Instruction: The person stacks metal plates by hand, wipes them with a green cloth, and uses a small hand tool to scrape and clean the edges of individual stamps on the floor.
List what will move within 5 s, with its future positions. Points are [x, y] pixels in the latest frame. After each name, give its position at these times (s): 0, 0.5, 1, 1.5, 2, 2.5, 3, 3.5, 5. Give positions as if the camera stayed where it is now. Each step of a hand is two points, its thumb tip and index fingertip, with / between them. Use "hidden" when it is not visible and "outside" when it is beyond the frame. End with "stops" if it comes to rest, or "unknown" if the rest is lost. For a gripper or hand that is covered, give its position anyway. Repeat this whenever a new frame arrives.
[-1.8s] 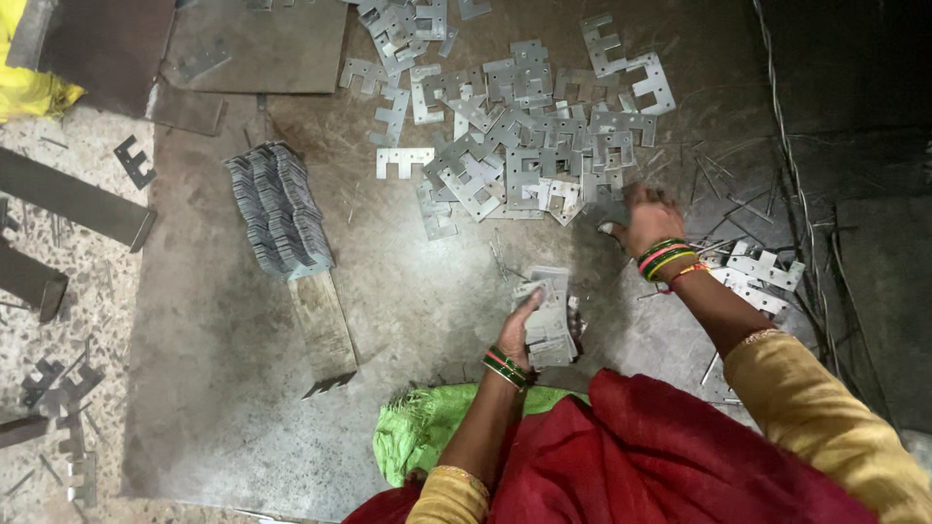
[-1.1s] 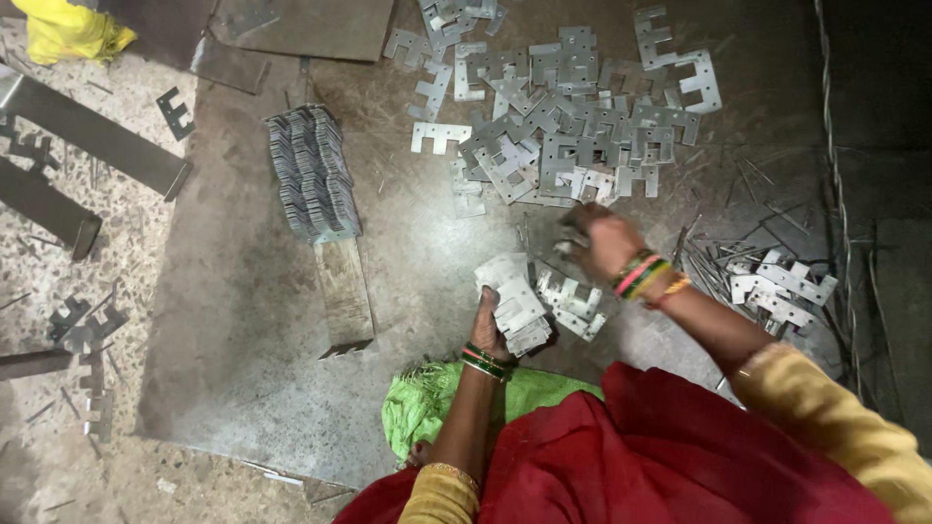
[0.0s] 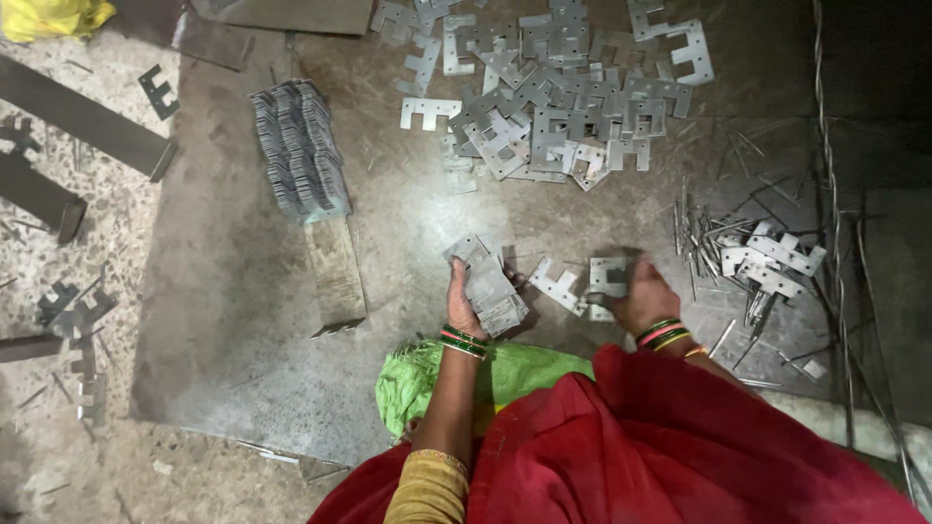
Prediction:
small stack of E-shaped metal plates: [488, 288] [502, 294] [453, 297] [452, 291] [507, 288] [538, 280] [562, 291] [571, 281] [598, 281]
E-shaped metal plate: [610, 277] [504, 262] [453, 281] [456, 283] hidden hidden hidden hidden hidden
E-shaped metal plate: [558, 287] [558, 287] [558, 287] [560, 280] [502, 276] hidden hidden hidden hidden
left hand: [448, 258]/[490, 254] [467, 262]/[501, 259] [439, 279]/[451, 272] [443, 274]/[456, 264] [477, 267]/[501, 259] [552, 273]/[535, 246] [575, 296]/[546, 278] [511, 249]/[536, 236] [580, 298]/[581, 271]
right hand: [601, 298]/[634, 258] [559, 262]/[528, 236] [609, 233]/[607, 212] [573, 301]/[586, 269] [636, 252]/[622, 216] [573, 281]/[572, 221] [581, 307]/[588, 262] [579, 303]/[596, 250] [599, 308]/[628, 253]

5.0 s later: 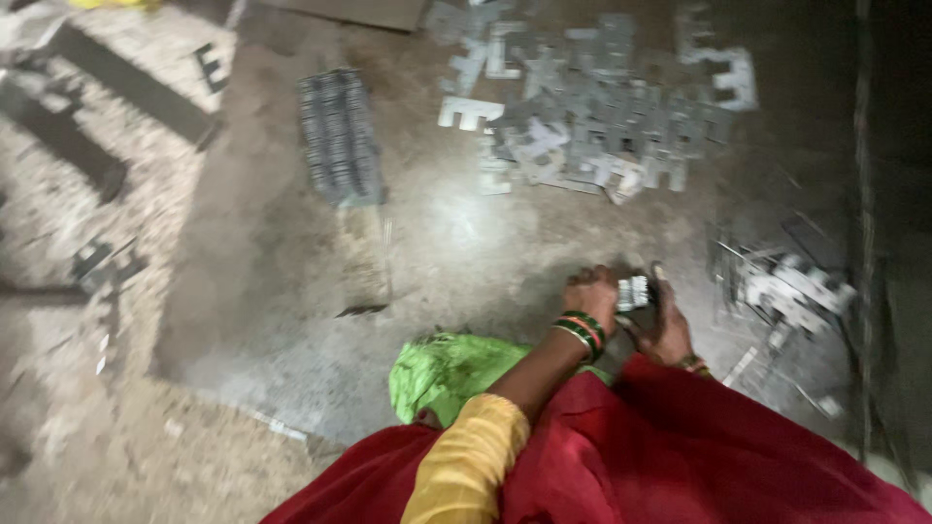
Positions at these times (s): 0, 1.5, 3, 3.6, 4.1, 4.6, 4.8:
small stack of E-shaped metal plates: [623, 294] [364, 216] [369, 193] [352, 193] stops
long twisted wire rod: [864, 211] [864, 211] [864, 211] [877, 173] [907, 143] [778, 21] [739, 73]
left hand: [602, 309]/[607, 282] [365, 235]/[308, 178] [366, 209]/[326, 149] [400, 183]/[390, 116] [389, 280]/[403, 231] [394, 325]/[402, 278] [399, 324]/[406, 276]
right hand: [621, 321]/[658, 270] [617, 323]/[630, 282] [651, 315]/[662, 282] [855, 367]/[874, 361] [904, 333]/[920, 330] [826, 203]/[843, 215] [777, 277]/[785, 254]

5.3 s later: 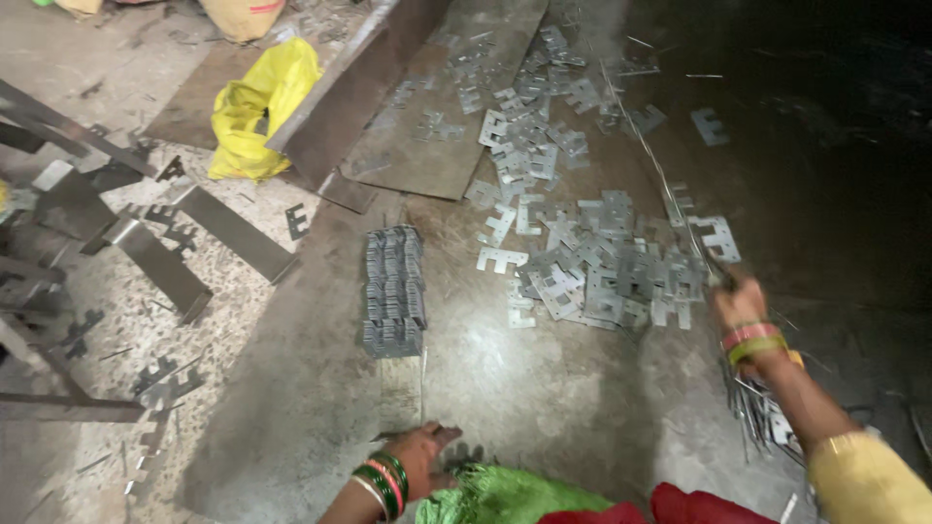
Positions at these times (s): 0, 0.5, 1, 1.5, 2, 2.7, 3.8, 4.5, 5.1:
long twisted wire rod: [663, 178] [607, 167] [734, 301] [652, 265] [691, 335] [646, 226] [514, 118] [583, 184] [653, 252]
pile of loose E-shaped metal plates: [600, 262] [600, 262] [597, 262] [612, 254] [601, 241] [595, 242] [579, 229] stops
left hand: [452, 486]/[454, 431] [436, 513]/[435, 459] [476, 488]/[481, 437] [480, 495]/[485, 444] [483, 490]/[488, 440] [476, 508]/[481, 456] [461, 499]/[482, 466] [503, 502]/[511, 451] [497, 509]/[503, 458]
right hand: [718, 288]/[722, 262] [665, 249]/[663, 230] [841, 444]/[837, 426] [738, 360]/[724, 332] [829, 452]/[823, 427] [749, 354]/[742, 334] [559, 168]/[561, 166] unknown

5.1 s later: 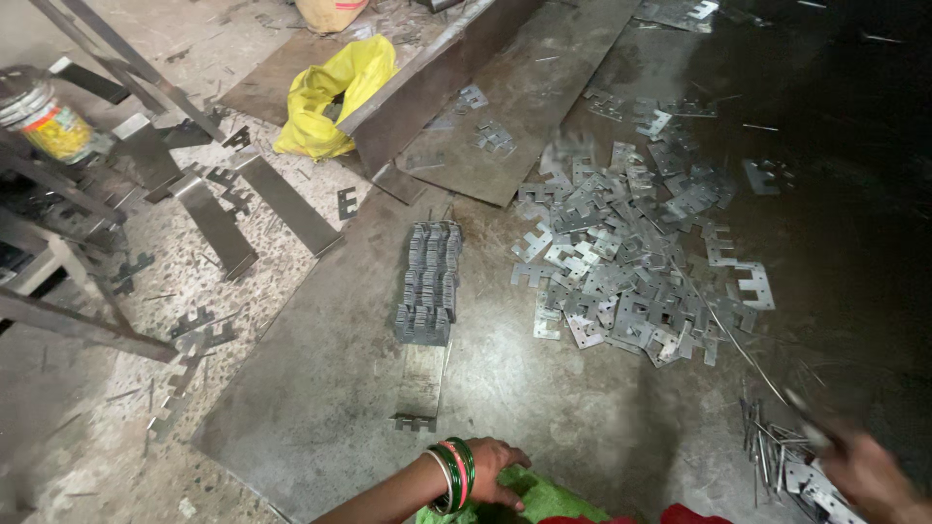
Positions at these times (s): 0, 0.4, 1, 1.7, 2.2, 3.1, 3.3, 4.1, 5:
long twisted wire rod: [699, 291] [676, 256] [682, 266] [596, 210] [719, 311] [707, 367] [711, 379] [683, 201] [660, 239]
pile of loose E-shaped metal plates: [633, 255] [635, 260] [634, 263] [635, 258] [631, 259] [632, 261] [631, 267] [632, 281] [644, 272]
left hand: [516, 509]/[525, 463] [527, 505]/[538, 458] [513, 510]/[521, 464] [518, 522]/[529, 477] [528, 523]/[539, 477] [533, 511]/[544, 464] [535, 485]/[547, 434] outside/[538, 509] outside/[551, 523]
right hand: [793, 441]/[793, 428] [778, 407]/[776, 378] [790, 407]/[786, 375] [672, 289]/[654, 265] [828, 458]/[821, 435] [835, 512]/[828, 500] [843, 519]/[838, 504] [744, 313]/[740, 299] [754, 377]/[754, 355]

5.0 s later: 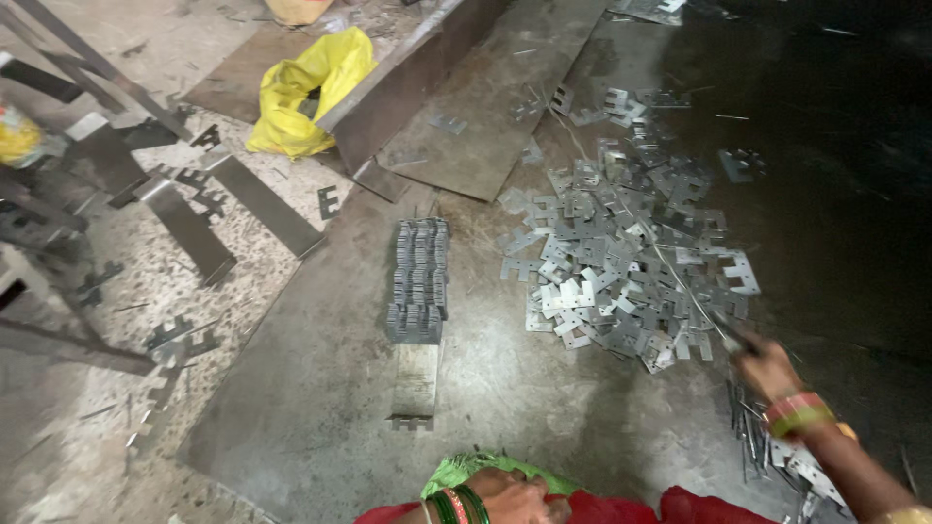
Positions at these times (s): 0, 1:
long twisted wire rod: [641, 226] [685, 316]
left hand: [542, 517]/[555, 507] outside/[557, 490]
right hand: [735, 353]/[733, 332] [806, 468]/[794, 435]

